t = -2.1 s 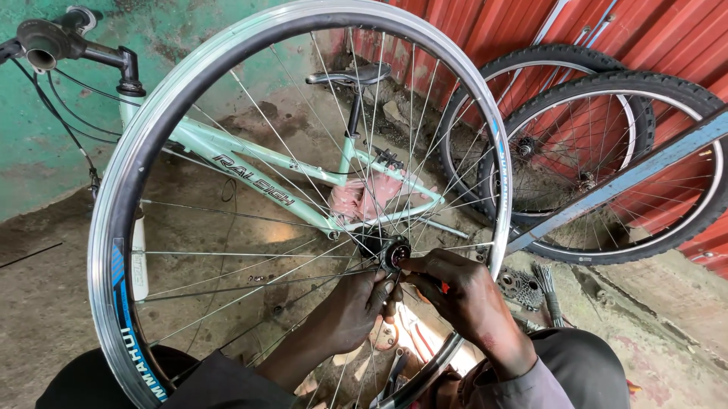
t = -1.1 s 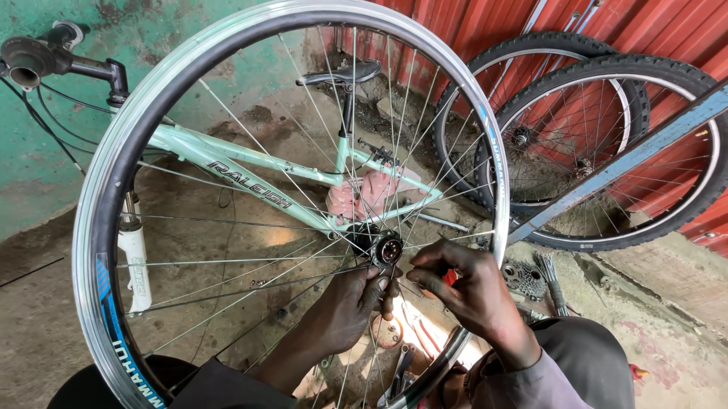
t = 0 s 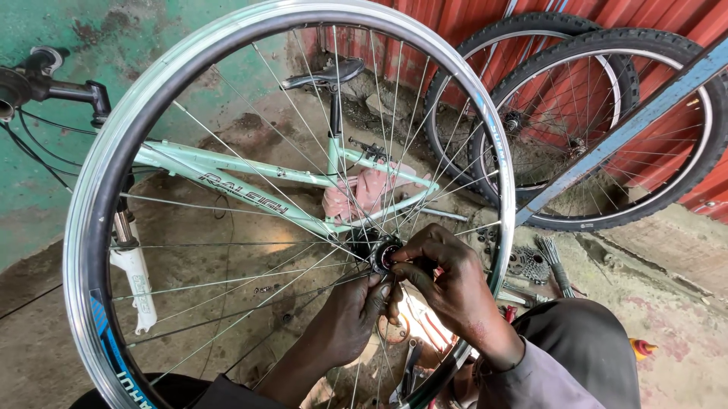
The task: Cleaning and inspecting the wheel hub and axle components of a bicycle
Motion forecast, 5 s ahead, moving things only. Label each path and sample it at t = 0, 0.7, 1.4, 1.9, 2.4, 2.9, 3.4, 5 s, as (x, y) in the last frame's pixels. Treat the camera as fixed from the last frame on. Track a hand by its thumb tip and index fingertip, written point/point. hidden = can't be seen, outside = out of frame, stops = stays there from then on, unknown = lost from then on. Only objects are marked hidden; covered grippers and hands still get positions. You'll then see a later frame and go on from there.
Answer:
silver and black bicycle wheel without tire: (353, 239) (355, 240) (350, 237) (347, 235) (347, 235) (348, 236) (347, 234) (350, 264)
left hand: (386, 291)/(394, 304) (387, 293)/(398, 302) (385, 291)/(395, 301) (383, 285)/(392, 298) (381, 289)/(399, 285) (382, 286)/(394, 291) (377, 281)/(394, 283) (379, 296)/(392, 314)
right hand: (394, 270)/(394, 263) (396, 267)/(395, 260) (386, 282)/(384, 261) (387, 292)/(389, 259) (383, 299)/(381, 264) (386, 297)/(385, 259) (392, 296)/(390, 249) (423, 292)/(400, 264)

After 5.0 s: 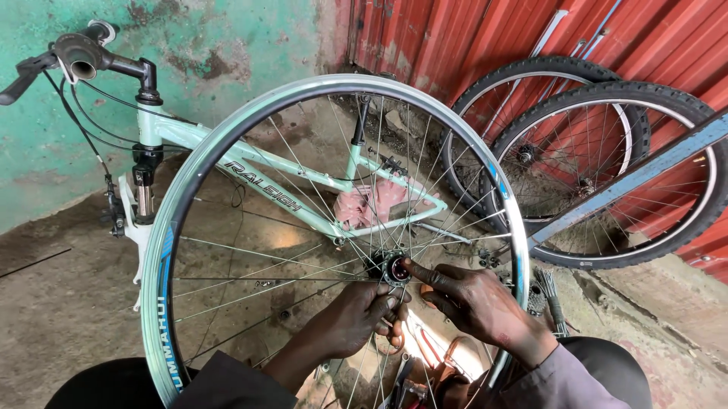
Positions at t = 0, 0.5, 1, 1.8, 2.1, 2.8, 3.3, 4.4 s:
silver and black bicycle wheel without tire: (366, 264) (373, 267) (373, 267) (377, 268) (376, 268) (376, 267) (376, 268) (322, 192)
left hand: (392, 298)/(402, 317) (400, 302)/(401, 323) (396, 303)/(406, 320) (398, 306)/(407, 325) (398, 306)/(406, 324) (401, 307)/(407, 329) (399, 310)/(404, 330) (355, 243)/(358, 258)
right hand: (433, 300)/(414, 269) (467, 303)/(422, 274) (436, 327)/(425, 274) (435, 315)/(427, 276) (426, 321)/(423, 266) (424, 321)/(417, 269) (437, 330)/(428, 276) (563, 206)/(564, 195)

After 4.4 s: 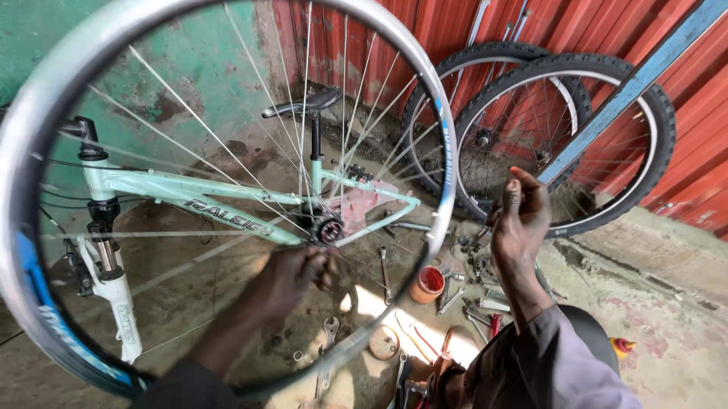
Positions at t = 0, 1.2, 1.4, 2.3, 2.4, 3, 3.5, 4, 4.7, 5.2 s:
silver and black bicycle wheel without tire: (279, 210) (209, 250) (203, 252) (183, 258) (180, 258) (170, 253) (177, 240) (174, 251) stops
dirty brown rag: hidden hidden hidden hidden hidden hidden hidden (344, 393) outside (336, 398)
left hand: (321, 255)/(328, 269) (212, 283)/(217, 275) (216, 280)/(218, 279) (183, 276)/(183, 276) (178, 275)/(180, 275) (161, 270)/(160, 262) (160, 237)/(152, 230) (305, 230)/(305, 212) (323, 288)/(317, 273) (319, 275)/(314, 265)
right hand: (514, 181)/(514, 169) (403, 221)/(421, 197) (402, 226)/(419, 202) (400, 237)/(411, 212) (400, 240)/(410, 215) (403, 250)/(412, 217) (417, 239)/(429, 214) (428, 253)/(441, 233) outside (348, 383)/(332, 383)

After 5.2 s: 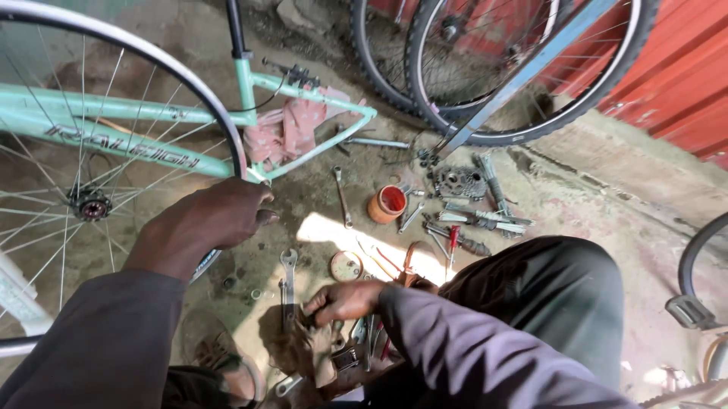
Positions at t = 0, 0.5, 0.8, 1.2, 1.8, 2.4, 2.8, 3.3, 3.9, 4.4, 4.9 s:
dirty brown rag: (313, 354) (375, 194) (329, 201) (279, 209) (290, 182) (264, 145) (308, 210) (276, 224) (301, 253) (309, 207) (357, 221)
left hand: (270, 218)/(262, 206) (300, 216)/(308, 221) (256, 187)/(261, 207) (209, 164)/(234, 150) (191, 164)/(212, 171) (219, 174)/(257, 158) (250, 176)/(270, 177) (253, 179)/(285, 184) (270, 181)/(268, 162) (314, 207)/(297, 190) (342, 254)/(353, 206)
right hand: (321, 325)/(304, 325) (384, 127)/(369, 114) (381, 110)/(372, 117) (315, 188)/(305, 217) (366, 140)/(347, 145) (379, 136)/(361, 124) (369, 149)/(377, 160) (290, 227)/(296, 166) (313, 191)/(299, 178) (335, 168)/(337, 138) (314, 186)/(316, 164)

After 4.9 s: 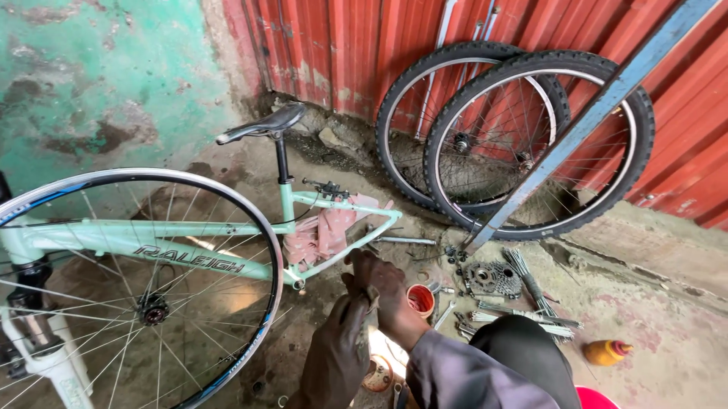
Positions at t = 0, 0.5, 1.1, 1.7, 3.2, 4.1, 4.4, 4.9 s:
dirty brown rag: (364, 309) (304, 306) (303, 298) (294, 325) (300, 320) (293, 336) (283, 307) (310, 302)
left hand: (365, 341)/(374, 298) (308, 301)/(299, 276) (284, 269)/(300, 266) (263, 263)/(285, 278) (264, 267)/(297, 250) (258, 264)/(267, 270) (245, 262)/(276, 245) (280, 266)/(304, 244)
right hand: (345, 280)/(348, 261) (328, 272)/(325, 250) (318, 325)/(315, 226) (309, 339)/(287, 246) (314, 326)/(309, 244) (331, 345)/(300, 264) (377, 298)/(310, 255) (315, 302)/(324, 275)

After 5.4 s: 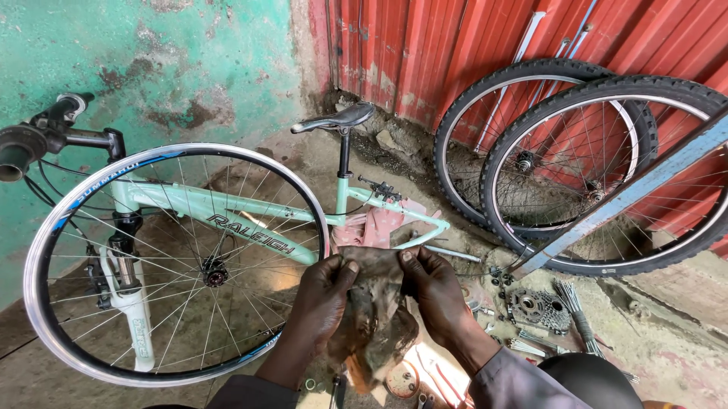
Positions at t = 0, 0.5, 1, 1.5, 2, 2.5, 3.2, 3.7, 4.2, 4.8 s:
dirty brown rag: (373, 309) (357, 296) (393, 299) (390, 304) (368, 322) (338, 350) (341, 346) (368, 336) (332, 306) (328, 302)
left hand: (355, 267)/(361, 277) (344, 256)/(354, 264) (377, 303)/(390, 265) (372, 273)/(383, 288) (368, 270)/(364, 303) (316, 249)/(342, 268) (297, 253)/(308, 252) (356, 314)/(352, 321) (308, 260)/(325, 246) (267, 253)/(288, 256)
right hand: (404, 258)/(400, 266) (394, 271)/(391, 273) (400, 267)/(399, 264) (428, 250)/(419, 235) (401, 277)/(396, 274) (360, 347)/(356, 319) (356, 325)/(347, 329) (389, 290)/(379, 286) (366, 326)/(349, 293) (394, 282)/(388, 282)

